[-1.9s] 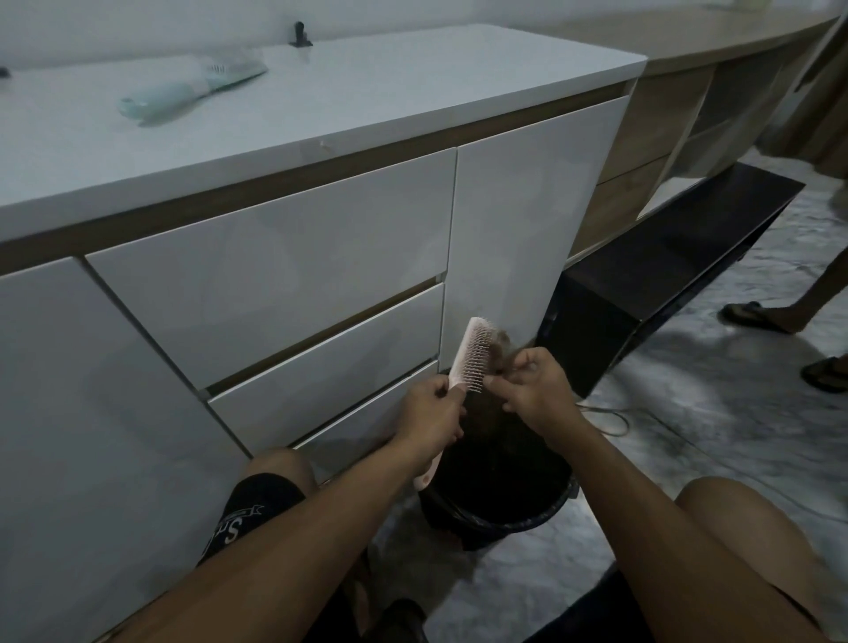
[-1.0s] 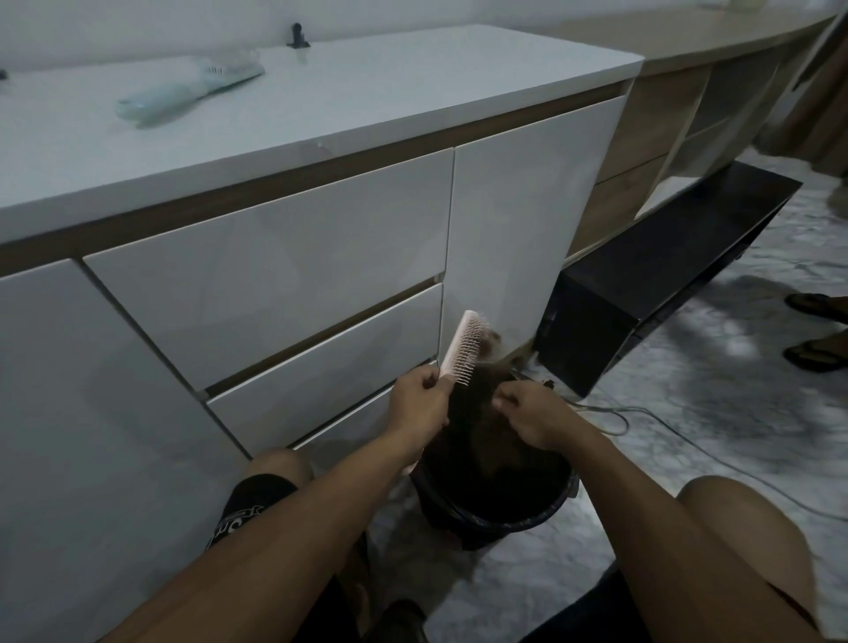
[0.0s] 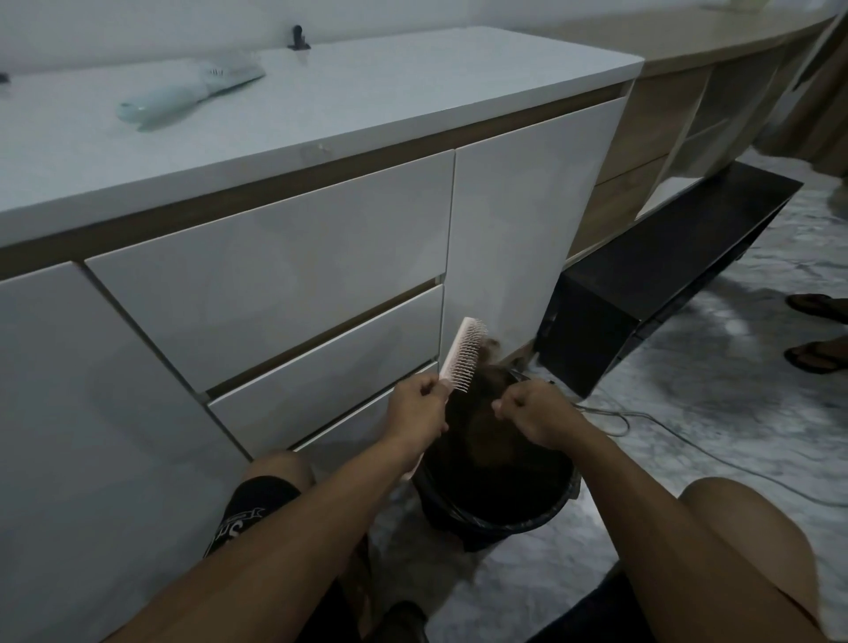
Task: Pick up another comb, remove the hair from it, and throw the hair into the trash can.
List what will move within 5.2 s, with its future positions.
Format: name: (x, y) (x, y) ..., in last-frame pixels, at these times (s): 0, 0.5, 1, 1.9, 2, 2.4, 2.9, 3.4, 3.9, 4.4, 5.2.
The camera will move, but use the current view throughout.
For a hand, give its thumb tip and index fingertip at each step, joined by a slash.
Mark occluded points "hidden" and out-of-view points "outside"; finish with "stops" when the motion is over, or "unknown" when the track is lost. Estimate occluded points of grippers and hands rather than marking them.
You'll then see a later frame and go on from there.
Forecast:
pink hairbrush: (448, 384) (455, 394) (459, 395) (457, 383) (459, 386) (429, 386) (434, 388) (435, 394) (447, 406) (460, 412) (471, 428)
clump of brown hair: (488, 427) (494, 425) (496, 423) (496, 436) (497, 438) (496, 449) (517, 466) (491, 477) hidden hidden hidden
left hand: (445, 377)/(455, 383) (452, 385)/(464, 393) (455, 386)/(467, 396) (452, 372)/(463, 378) (449, 373)/(460, 383) (424, 377)/(432, 382) (432, 381)/(436, 384) (434, 390)/(439, 395) (446, 403)/(455, 409) (455, 417)/(468, 417) (474, 425)/(477, 440)
right hand: (492, 403)/(499, 422) (500, 382)/(501, 373) (501, 378)/(498, 364) (492, 402)/(480, 398) (494, 407)/(479, 407) (503, 418)/(491, 423) (526, 440)/(507, 449) (496, 451)/(485, 426) (474, 402)/(482, 399) (491, 373)/(499, 390) (513, 363)/(507, 369)

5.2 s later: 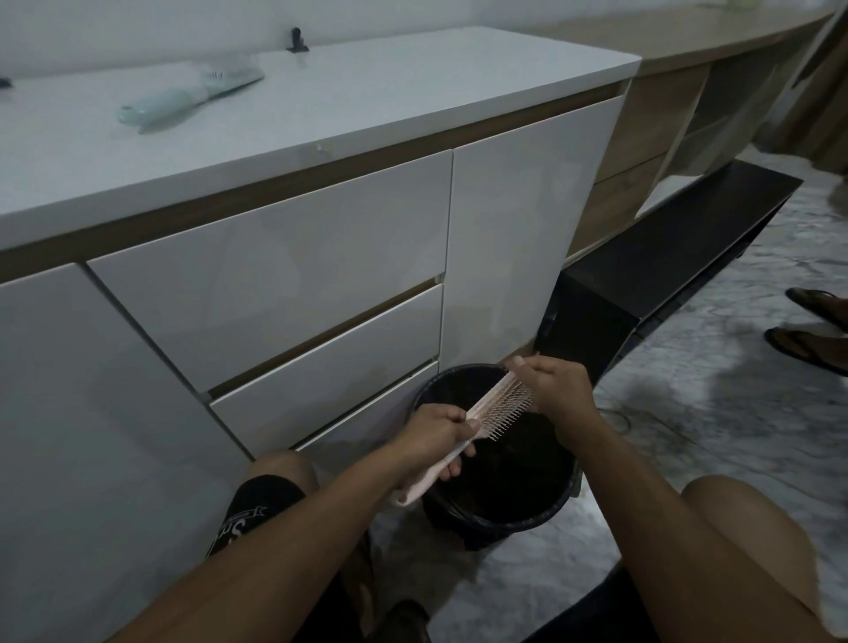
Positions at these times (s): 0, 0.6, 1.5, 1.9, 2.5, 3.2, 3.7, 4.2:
pink hairbrush: (472, 426) (467, 425) (461, 424) (471, 425) (476, 404) (468, 395) (468, 412) (474, 421)
left hand: (474, 423)/(478, 437) (465, 423)/(468, 436) (461, 420)/(466, 433) (463, 431)/(479, 426) (469, 418)/(481, 391) (463, 407)/(472, 390) (459, 422)/(476, 410) (466, 429)/(482, 418)
right hand: (512, 361)/(506, 367) (508, 369)/(509, 366) (507, 386)/(511, 376) (516, 375)/(520, 380) (514, 379)/(518, 383) (496, 387)/(513, 359) (504, 383)/(501, 371) (510, 370)/(512, 359)

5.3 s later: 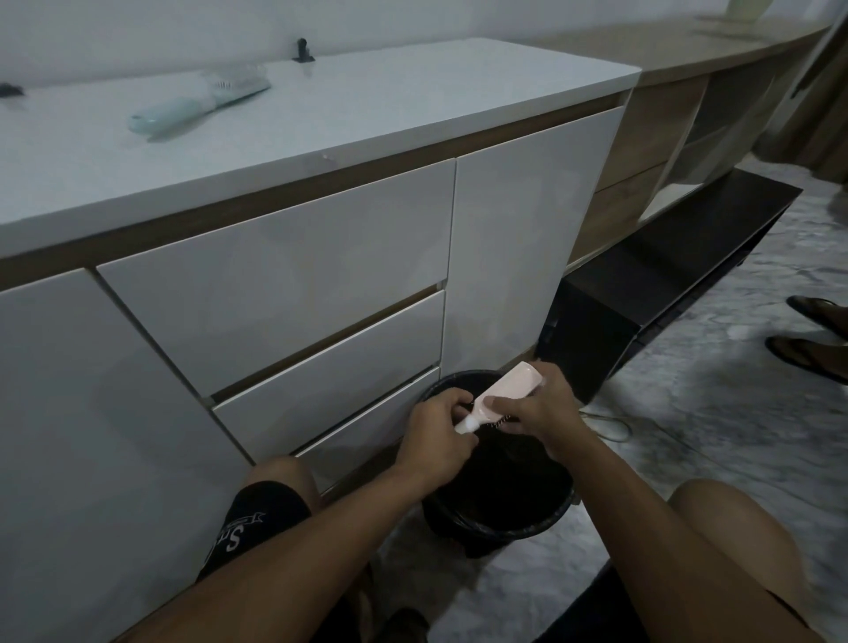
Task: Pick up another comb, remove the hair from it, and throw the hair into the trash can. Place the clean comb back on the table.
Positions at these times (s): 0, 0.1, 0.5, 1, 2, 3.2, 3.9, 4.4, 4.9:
pink hairbrush: (476, 418) (479, 418) (480, 418) (473, 428) (484, 412) (458, 405) (400, 212) outside (44, 29)
left hand: (473, 438)/(471, 399) (474, 438)/(473, 404) (474, 435)/(475, 413) (476, 445)/(465, 425) (480, 417)/(473, 421) (453, 429)/(455, 417) (394, 243)/(391, 217) (116, 2)/outside (26, 56)/(17, 35)
right hand: (487, 402)/(519, 370) (506, 385)/(526, 373) (483, 390)/(520, 364) (530, 363)/(519, 379) (504, 369)/(513, 372) (504, 372)/(512, 369) (443, 168)/(469, 132) outside outside

